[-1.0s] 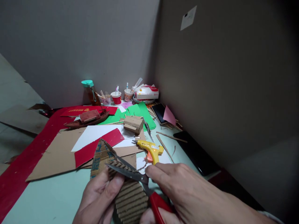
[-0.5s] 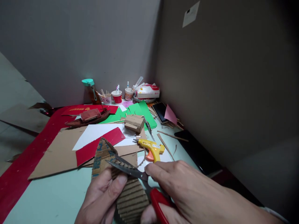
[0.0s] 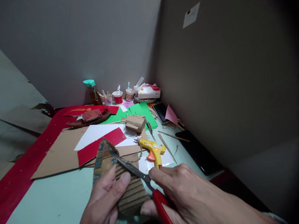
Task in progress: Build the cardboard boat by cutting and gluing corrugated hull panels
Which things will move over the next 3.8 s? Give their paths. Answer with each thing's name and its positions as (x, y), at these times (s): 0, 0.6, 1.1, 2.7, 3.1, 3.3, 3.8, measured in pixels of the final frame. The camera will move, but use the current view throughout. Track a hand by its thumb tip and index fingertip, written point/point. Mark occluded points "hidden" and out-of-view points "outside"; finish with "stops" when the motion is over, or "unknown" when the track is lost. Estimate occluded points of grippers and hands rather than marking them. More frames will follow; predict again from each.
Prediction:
red-handled scissors: (148, 180) (148, 180) (174, 189) (153, 189) (155, 194) stops
leaf-shaped corrugated cardboard panel: (132, 194) (133, 201) (137, 207) (84, 156) (84, 156) (83, 156) (84, 160)
left hand: (129, 166)/(133, 152) (143, 174)/(136, 154) (143, 168)/(143, 153) (118, 169)/(109, 155) unknown
right hand: (142, 203)/(154, 201) (146, 207)/(146, 189) (156, 208)/(163, 196) outside/(146, 198) outside/(149, 202) outside/(146, 199) outside/(144, 196)

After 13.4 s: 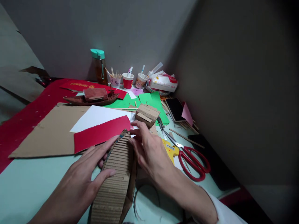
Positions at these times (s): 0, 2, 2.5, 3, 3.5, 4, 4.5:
leaf-shaped corrugated cardboard panel: (114, 180) (137, 184) (146, 178) (128, 161) (122, 163) (111, 153) (98, 140)
cardboard boat hull with blue print: (122, 180) (153, 188) (146, 175) (125, 161) (125, 163) (116, 156) (108, 151)
left hand: (114, 164)/(115, 138) (139, 148)/(141, 142) unknown
right hand: (132, 139)/(128, 127) (137, 137)/(139, 133) (139, 134)/(141, 128) (136, 141)/(131, 125) (130, 142)/(126, 131) (125, 148)/(122, 142) (121, 161)/(118, 142)

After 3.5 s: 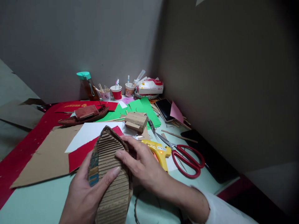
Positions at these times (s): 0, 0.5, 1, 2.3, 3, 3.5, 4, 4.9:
red-handled scissors: (172, 146) (172, 146) (172, 146) (172, 146) (172, 146) (172, 146) (172, 148) (166, 195)
leaf-shaped corrugated cardboard panel: (111, 174) (98, 167) (81, 158) (78, 166) (83, 148) outside (115, 218) (118, 185)
cardboard boat hull with blue print: (103, 174) (90, 169) (71, 164) (57, 196) (66, 197) (41, 203) stops
left hand: (118, 159)/(107, 149) (115, 156)/(97, 144) (100, 150)/(80, 143) (40, 157)/(39, 144) (52, 176)/(55, 162) unknown
right hand: (115, 153)/(112, 143) (112, 160)/(110, 154) (105, 173)/(105, 155) (112, 167)/(113, 157) (121, 141)/(124, 144) (101, 177)/(100, 168) (188, 159)/(178, 154) outside/(161, 207)

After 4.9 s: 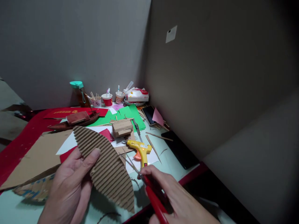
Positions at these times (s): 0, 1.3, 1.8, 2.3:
red-handled scissors: (143, 177) (140, 159) (138, 176) (135, 176)
leaf-shaped corrugated cardboard panel: (106, 167) (92, 160) (73, 159) (57, 158)
right hand: outside/(138, 184) (119, 187)/(133, 154) (132, 221)/(131, 182) outside/(124, 184)

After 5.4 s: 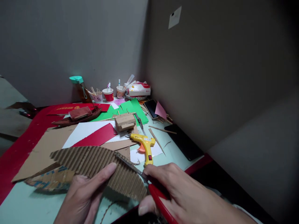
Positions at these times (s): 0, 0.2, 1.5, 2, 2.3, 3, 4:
red-handled scissors: (145, 177) (143, 176) (142, 177) (140, 176) (141, 176) (140, 176) (136, 182)
leaf-shaped corrugated cardboard panel: (100, 168) (104, 171) (111, 176) (115, 178) (119, 181) (120, 183) (120, 196)
left hand: (120, 163)/(117, 156) (122, 164)/(117, 157) (125, 170)/(119, 161) (126, 164)/(125, 148) (125, 165)/(125, 153) (120, 163)/(124, 157) (125, 177)/(133, 159)
right hand: (133, 209)/(141, 192) (129, 218)/(137, 186) (124, 210)/(135, 185) (127, 213)/(134, 187) (125, 197)/(135, 189) (126, 201)/(134, 190) (130, 200)/(136, 194)

